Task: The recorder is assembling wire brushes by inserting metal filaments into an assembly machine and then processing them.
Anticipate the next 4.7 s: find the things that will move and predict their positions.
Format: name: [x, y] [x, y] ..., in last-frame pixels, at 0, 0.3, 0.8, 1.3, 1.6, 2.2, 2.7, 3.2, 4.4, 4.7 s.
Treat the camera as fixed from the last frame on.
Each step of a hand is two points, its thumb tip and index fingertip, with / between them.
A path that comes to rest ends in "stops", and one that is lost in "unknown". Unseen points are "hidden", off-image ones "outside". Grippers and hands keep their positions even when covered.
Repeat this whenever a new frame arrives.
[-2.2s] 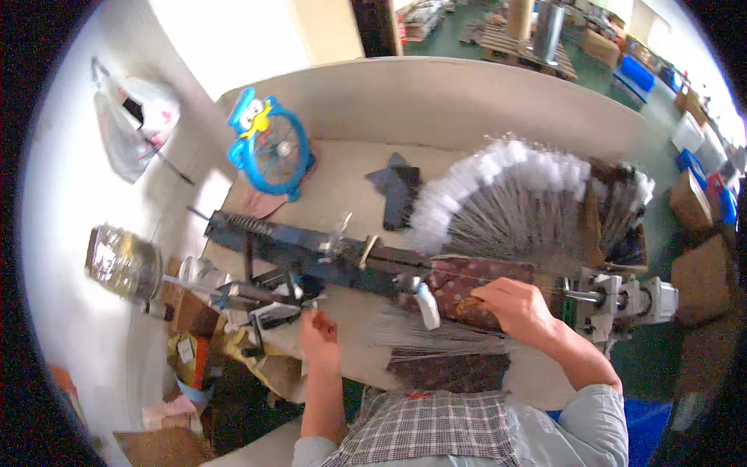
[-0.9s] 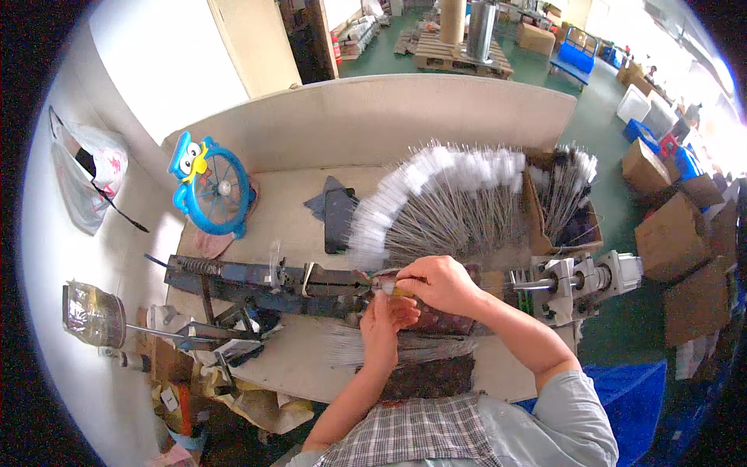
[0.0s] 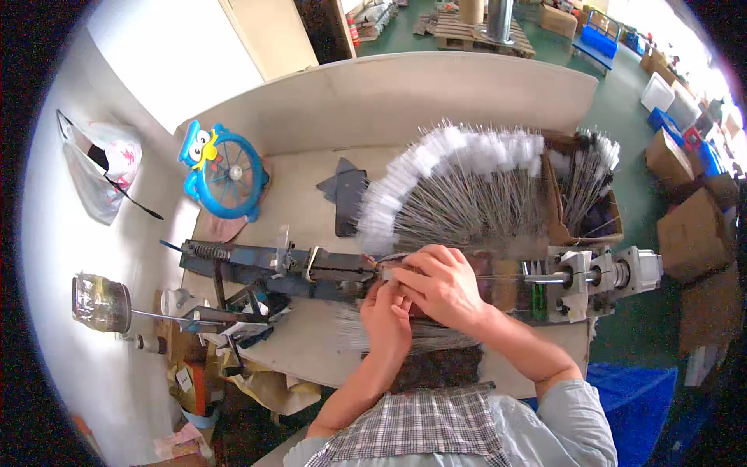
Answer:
twisted wire brush with white bristles: [389, 271] [390, 275] [389, 276] [392, 272] [396, 276] [409, 275] [409, 275] [409, 275] hidden hidden
thin metal wire stem: hidden hidden hidden hidden hidden hidden hidden hidden [504, 265] [437, 280]
left hand: [391, 282]/[392, 276] [382, 284]/[391, 282] [391, 278]/[393, 280] [397, 278]/[394, 271] [358, 281]/[390, 273] [375, 304]/[390, 293] [212, 357]/[220, 351] [352, 316]/[361, 308] [462, 242]/[465, 229] [431, 321]/[429, 303]
right hand: [409, 287]/[403, 273] [403, 289]/[398, 271] [411, 290]/[409, 273] [410, 285]/[406, 266] [435, 286]/[435, 271] [462, 324]/[454, 317] [477, 327]/[472, 321] [484, 333]/[477, 323] [512, 270]/[512, 263] [444, 286]/[445, 279]

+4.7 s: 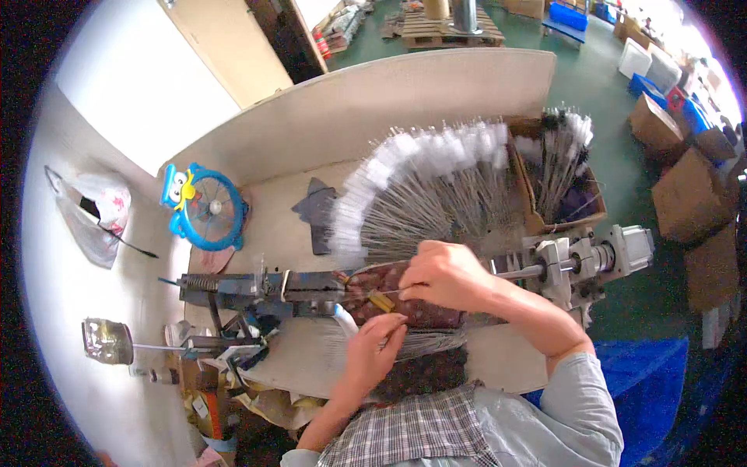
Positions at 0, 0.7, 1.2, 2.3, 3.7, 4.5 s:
thin metal wire stem: [403, 291] [425, 282] [419, 286] [401, 285] [414, 282] [417, 284]
small yellow spacer tool: [381, 301] [378, 302] [377, 302] [396, 287] [381, 283] hidden
left hand: [405, 330]/[401, 313] [366, 315]/[364, 329] [372, 319]/[364, 319] [341, 332]/[348, 334] [342, 292]/[369, 288] [364, 297]/[362, 291]
right hand: [408, 296]/[409, 289] [358, 292]/[359, 289] [390, 313]/[387, 306] [407, 289]/[403, 277] [376, 292]/[376, 277] [381, 301]/[370, 287]

